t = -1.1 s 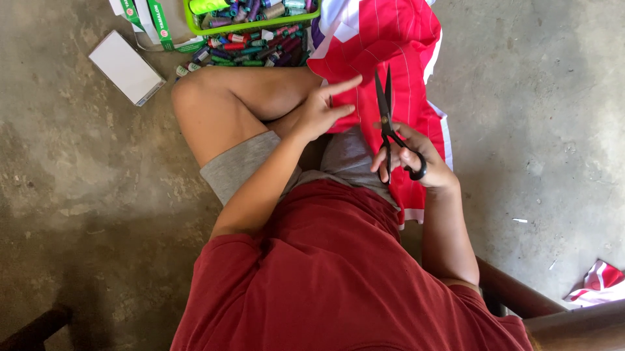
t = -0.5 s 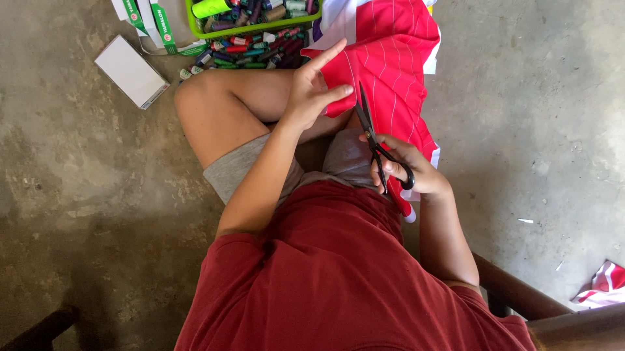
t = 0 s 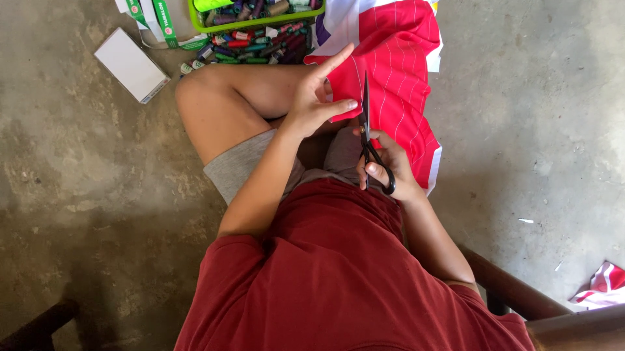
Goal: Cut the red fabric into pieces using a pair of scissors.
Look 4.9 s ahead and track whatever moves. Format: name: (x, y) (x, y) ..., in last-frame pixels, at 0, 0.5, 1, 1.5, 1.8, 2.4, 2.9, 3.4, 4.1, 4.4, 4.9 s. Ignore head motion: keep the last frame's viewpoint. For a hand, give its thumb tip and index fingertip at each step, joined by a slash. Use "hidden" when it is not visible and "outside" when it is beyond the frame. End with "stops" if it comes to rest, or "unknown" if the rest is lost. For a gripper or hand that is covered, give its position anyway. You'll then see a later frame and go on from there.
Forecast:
black-handled scissors: (366, 134) (366, 134) (365, 134) (363, 134) (363, 135) (361, 134) (360, 135) (358, 136) (428, 112) (480, 80) (529, 105)
red pinstriped fabric with white trim: (391, 78) (390, 80) (389, 80) (387, 80) (387, 80) (386, 80) (384, 81) (384, 82) (378, 85) (400, 82) (408, 57)
left hand: (358, 102)/(351, 49) (355, 110)/(353, 55) (354, 109)/(352, 54) (353, 109)/(350, 55) (352, 110)/(350, 56) (350, 113)/(349, 57) (348, 113)/(347, 58) (347, 114)/(345, 59) (330, 116)/(333, 104) (350, 70)/(356, 52) (356, 116)/(364, 97)
right hand: (368, 166)/(356, 134) (362, 166)/(357, 134) (358, 167)/(356, 134) (354, 166)/(353, 135) (353, 166)/(353, 134) (350, 165)/(352, 135) (348, 165)/(350, 136) (346, 165)/(350, 137) (403, 132)/(427, 114) (476, 76)/(473, 73) (508, 114)/(553, 69)

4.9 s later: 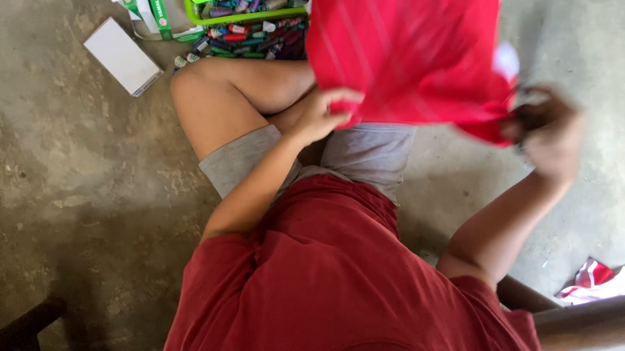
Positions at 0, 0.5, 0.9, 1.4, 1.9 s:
black-handled scissors: (520, 109) (366, 101) (348, 108) (362, 102) (350, 106)
red pinstriped fabric with white trim: (405, 59) (378, 79) (379, 80) (382, 82) (380, 87)
left hand: (352, 116)/(361, 97) (342, 115)/(348, 99) (335, 122)/(348, 109) (336, 124)/(349, 113) (337, 122)/(349, 114)
right hand: (501, 117)/(543, 74) (349, 128)/(363, 109) (337, 134)/(346, 110) (345, 124)/(360, 104) (334, 128)/(352, 106)

